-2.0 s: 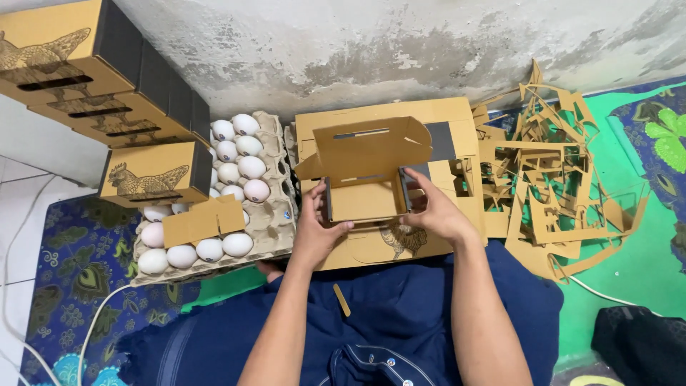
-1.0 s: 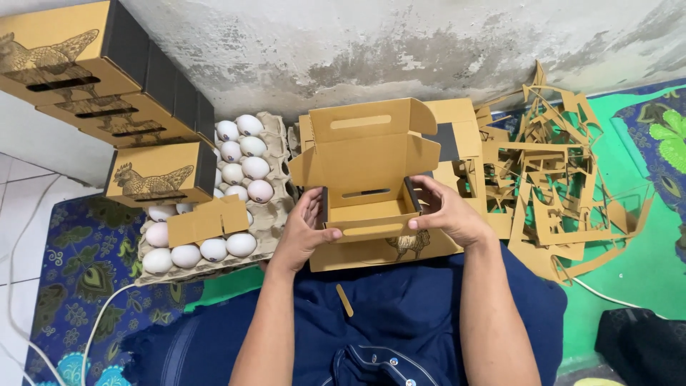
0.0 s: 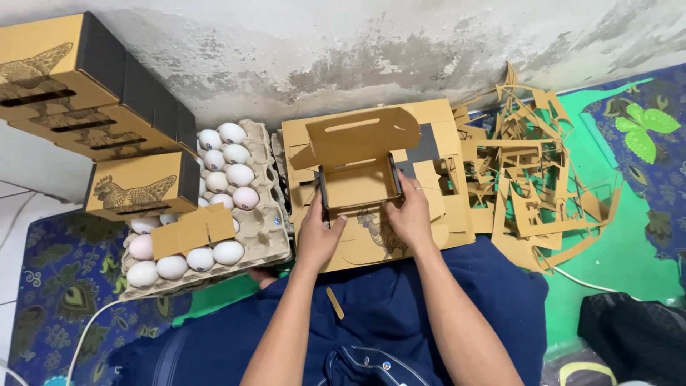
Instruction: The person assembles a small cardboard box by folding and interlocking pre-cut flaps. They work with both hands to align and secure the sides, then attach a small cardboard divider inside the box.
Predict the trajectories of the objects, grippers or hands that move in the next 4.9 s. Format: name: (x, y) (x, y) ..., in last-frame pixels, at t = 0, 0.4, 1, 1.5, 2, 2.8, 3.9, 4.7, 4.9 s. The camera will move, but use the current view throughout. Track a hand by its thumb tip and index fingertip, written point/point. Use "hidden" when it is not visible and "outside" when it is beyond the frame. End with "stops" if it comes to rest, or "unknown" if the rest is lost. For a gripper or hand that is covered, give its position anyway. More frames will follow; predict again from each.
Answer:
open cardboard box: (357, 166) (357, 163) (354, 163) (353, 160) (348, 157) (333, 173) stops
long slotted cardboard divider strip: (188, 233) (188, 233) (188, 233) (188, 233) (188, 233) (188, 233) (201, 205) (296, 189) (305, 183)
small cardboard divider piece: (220, 223) (220, 223) (220, 223) (220, 223) (220, 223) hidden hidden (322, 204) (332, 191)
left hand: (346, 220)/(321, 188) (320, 205)/(302, 186) (295, 141)/(301, 130) (302, 141)/(300, 125) (301, 143)/(301, 130) (239, 219)/(248, 199) (191, 231)/(193, 210) (327, 222)/(314, 207) (303, 186)/(312, 183)
right hand: (384, 207)/(397, 172) (401, 190)/(413, 170) (387, 198)/(398, 172) (412, 148)/(428, 134) (400, 123)/(394, 110) (374, 191)/(374, 184) (377, 221)/(371, 210) (325, 209)/(329, 170) (336, 186)/(337, 155)

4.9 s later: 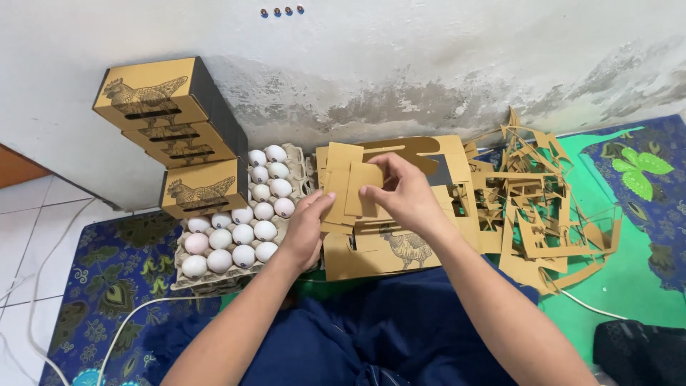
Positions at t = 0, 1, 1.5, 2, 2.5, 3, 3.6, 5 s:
small cardboard divider piece: (364, 188) (385, 179) (370, 186) (365, 192) (360, 194) (357, 196) (354, 201) (350, 202)
small cardboard divider piece: hidden (361, 186) (357, 191) (354, 196) (351, 201) hidden hidden hidden
left hand: (335, 192)/(342, 191) (316, 188)/(339, 182) (324, 187)/(341, 181) (326, 187)/(342, 186) (320, 185)/(335, 190) (325, 190)/(341, 191) (332, 190)/(341, 201) (326, 192)/(335, 197)
right hand: (363, 192)/(365, 168) (389, 182)/(397, 153) (383, 194)/(375, 182) (381, 196)/(369, 189) (373, 203)/(362, 195) (370, 201)/(361, 195) (364, 205)/(357, 201) (361, 206)/(351, 202)

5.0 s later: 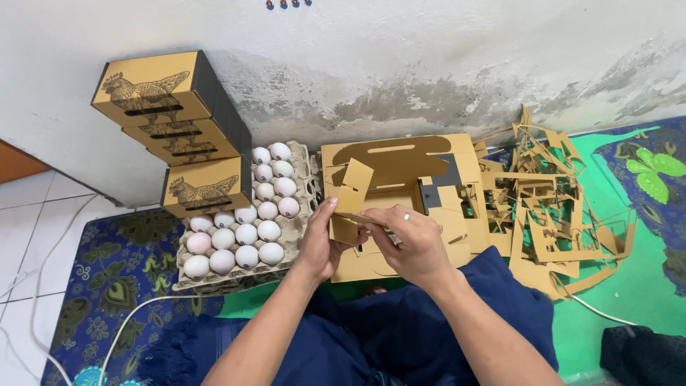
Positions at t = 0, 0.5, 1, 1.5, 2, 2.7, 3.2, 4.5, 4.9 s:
long slotted cardboard divider strip: (350, 198) (327, 207) (341, 200) (340, 203) (343, 204) (343, 205) (341, 204) (338, 205) (327, 201)
small cardboard divider piece: (362, 219) (409, 200) (379, 209) (376, 218) (372, 219) (369, 220) (364, 223) (396, 224) (382, 231)
small cardboard divider piece: hidden (379, 199) hidden hidden hidden hidden hidden (380, 227) (380, 232)
left hand: (333, 199)/(343, 204) (332, 200)/(335, 199) (355, 222)/(345, 203) (341, 210)/(344, 202) (337, 212)/(344, 205) (339, 213)/(343, 208) (338, 211)/(343, 210) (338, 216)/(327, 206) (335, 214)/(321, 206)
right hand: (372, 219)/(362, 215) (412, 199)/(414, 180) (396, 210)/(380, 206) (389, 215)/(375, 215) (387, 218)/(373, 220) (383, 219)/(368, 218) (381, 224)/(361, 220) (402, 216)/(403, 216) (396, 224)/(379, 224)

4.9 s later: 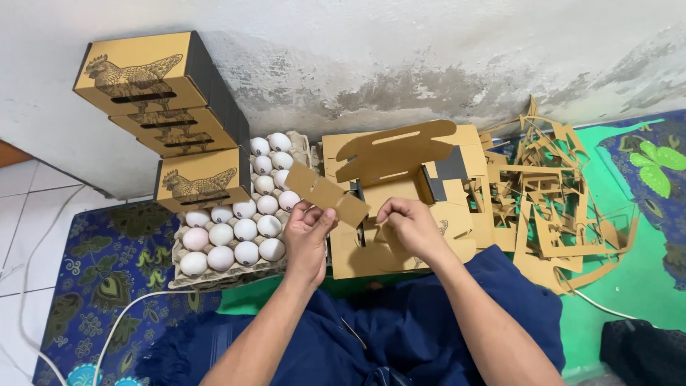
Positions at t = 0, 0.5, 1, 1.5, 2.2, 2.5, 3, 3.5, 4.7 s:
long slotted cardboard divider strip: (327, 195) (335, 203) (337, 198) (336, 234) (368, 225) (365, 224) (371, 237) (368, 228) (365, 233)
small cardboard divider piece: (384, 226) hidden hidden hidden (409, 218) (401, 202) (375, 195) (360, 202) (359, 210)
left hand: (335, 209)/(321, 200) (351, 216)/(331, 204) (348, 214)/(325, 197) (344, 226)/(363, 248) (350, 220)/(338, 204) (350, 222)/(345, 214) (353, 227)/(353, 216) (354, 224)/(350, 208) (360, 226)/(355, 210)
right hand: (399, 219)/(380, 219) (367, 222)/(378, 231) (369, 216)/(381, 227) (373, 236)/(392, 244) (414, 211)/(399, 177) (417, 188)/(414, 169) (403, 191)/(400, 182) (385, 204)/(383, 194) (376, 214)/(372, 204)

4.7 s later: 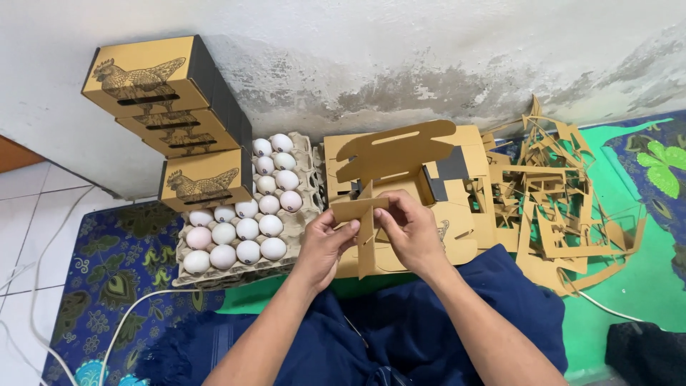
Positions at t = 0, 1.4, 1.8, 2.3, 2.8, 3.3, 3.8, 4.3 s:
long slotted cardboard divider strip: (367, 233) (359, 232) (366, 220) (374, 221) (370, 222) (360, 222) (361, 226) (352, 228)
left hand: (361, 225)/(357, 210) (356, 224)/(355, 217) (340, 216)/(339, 215) (355, 218)/(351, 206) (332, 205)/(344, 207) (349, 214)/(352, 209) (335, 212)/(352, 202) (328, 208)/(355, 207)
right hand: (377, 213)/(373, 203) (370, 219)/(373, 211) (381, 213)/(381, 202) (370, 218)/(375, 201) (364, 218)/(369, 204) (365, 221)/(371, 207) (363, 222)/(367, 217) (364, 224)/(364, 217)

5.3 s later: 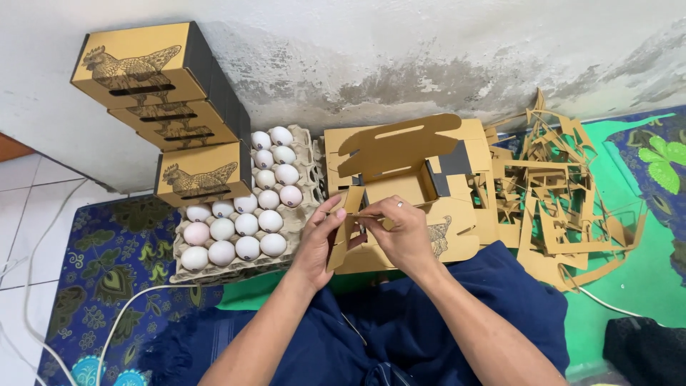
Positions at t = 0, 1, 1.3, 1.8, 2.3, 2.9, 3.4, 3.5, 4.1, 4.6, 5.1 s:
long slotted cardboard divider strip: (346, 226) (349, 226) (353, 225) (350, 231) (350, 229) (331, 215) (340, 239) (340, 239) (339, 231) (350, 229) (351, 231)
small cardboard divider piece: (362, 216) (360, 213) (360, 211) (353, 216) (353, 211) (372, 193) (363, 206) (363, 206) (366, 207) (546, 134) hidden
left hand: (343, 211)/(340, 198) (351, 220)/(344, 207) (342, 217)/(347, 210) (353, 225)/(337, 207) (353, 223)/(332, 204) (341, 214)/(319, 196) (342, 220)/(343, 204) (344, 220)/(344, 206) (349, 223)/(350, 218) (344, 227)/(350, 214) (346, 224)/(350, 213)
right hand: (365, 218)/(361, 217) (366, 218)/(363, 216) (366, 219)/(364, 216) (361, 225)/(360, 219) (362, 221)/(361, 216) (376, 205)/(380, 193) (366, 218)/(371, 210) (366, 218)/(371, 211) (364, 218)/(369, 207) (546, 146)/(553, 149) (520, 162)/(522, 169)

